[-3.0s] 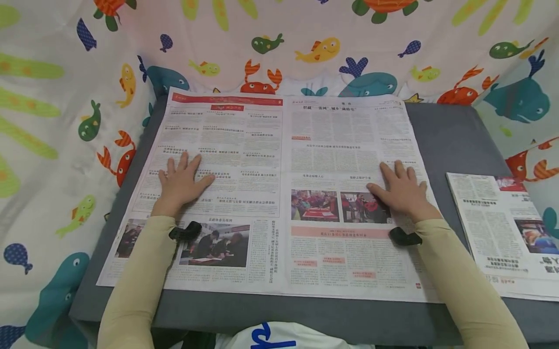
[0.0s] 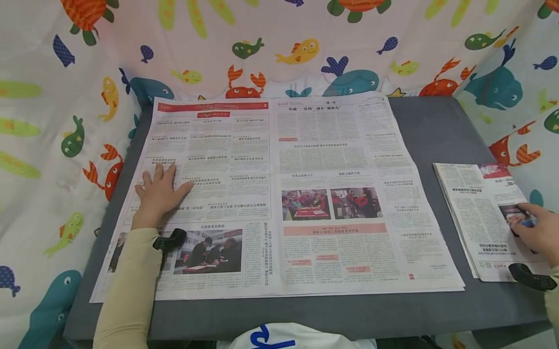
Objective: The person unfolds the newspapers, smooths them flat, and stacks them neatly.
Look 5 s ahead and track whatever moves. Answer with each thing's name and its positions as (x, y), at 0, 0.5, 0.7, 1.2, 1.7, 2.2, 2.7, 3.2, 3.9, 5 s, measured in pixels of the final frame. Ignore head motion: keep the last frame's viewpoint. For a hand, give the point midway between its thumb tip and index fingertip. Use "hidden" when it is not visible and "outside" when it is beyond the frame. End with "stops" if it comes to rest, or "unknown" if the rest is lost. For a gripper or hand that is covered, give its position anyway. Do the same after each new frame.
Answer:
newspaper with color city photos: hidden hidden hidden (386, 135) (270, 162) (270, 175) (267, 176) (268, 172) (268, 172) hidden

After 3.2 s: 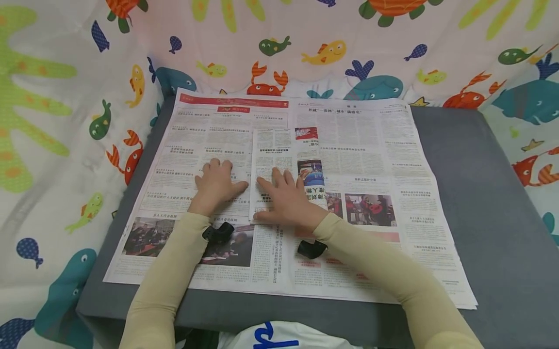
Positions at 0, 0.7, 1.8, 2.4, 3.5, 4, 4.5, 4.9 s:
newspaper with color city photos: (286, 171) (288, 170) hidden (332, 175) (323, 178) (302, 182) (305, 176) (305, 176)
left hand: (241, 174) (253, 174) (251, 173) (251, 173) (289, 207) (320, 249) (328, 249) (353, 221)

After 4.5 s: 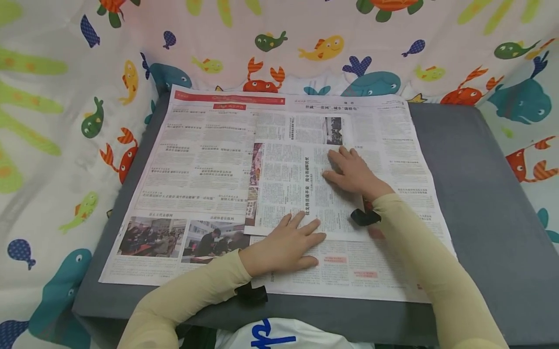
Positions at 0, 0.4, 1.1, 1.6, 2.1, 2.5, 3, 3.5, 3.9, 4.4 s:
newspaper with color city photos: (302, 174) (302, 174) (302, 174) (300, 171) (299, 167) (266, 161) (275, 169) (288, 167) stops
left hand: (326, 247) (351, 220) (354, 212) (335, 183) (292, 153) (199, 137) (188, 178) unknown
right hand: (330, 161) (360, 158) (364, 159) (367, 158) (320, 184) (320, 190) (340, 183) (353, 176) (328, 183) (305, 203)

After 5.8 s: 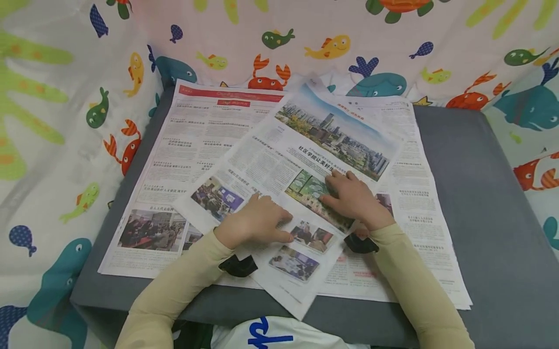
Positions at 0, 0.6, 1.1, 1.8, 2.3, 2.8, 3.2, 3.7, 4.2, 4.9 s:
left hand: (295, 228) (311, 245) (318, 250) (242, 174) (241, 175) (240, 172) (234, 161) (237, 169) (242, 170) (244, 173)
right hand: (324, 187) (317, 171) unknown

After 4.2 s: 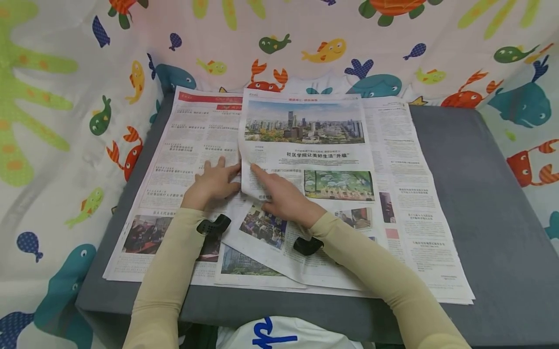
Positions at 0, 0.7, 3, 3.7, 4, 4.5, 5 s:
newspaper with color city photos: (304, 178) (301, 183) (296, 183) stops
left hand: (244, 172) (245, 175) (174, 170) (173, 170) (173, 170) (199, 157) (207, 159)
right hand: (259, 185) (295, 142) (458, 195) (451, 235) (456, 240) (431, 178) (396, 172)

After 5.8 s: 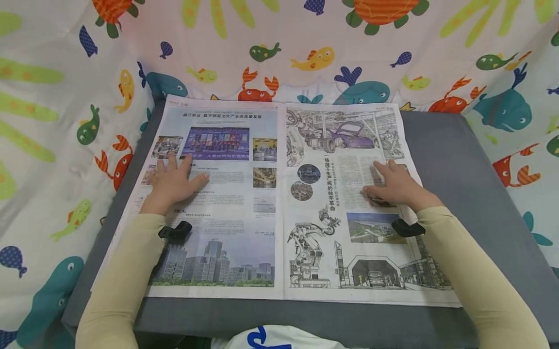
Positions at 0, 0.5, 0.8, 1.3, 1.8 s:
right hand: (370, 176) (358, 181) (358, 182) (359, 180) (367, 179)

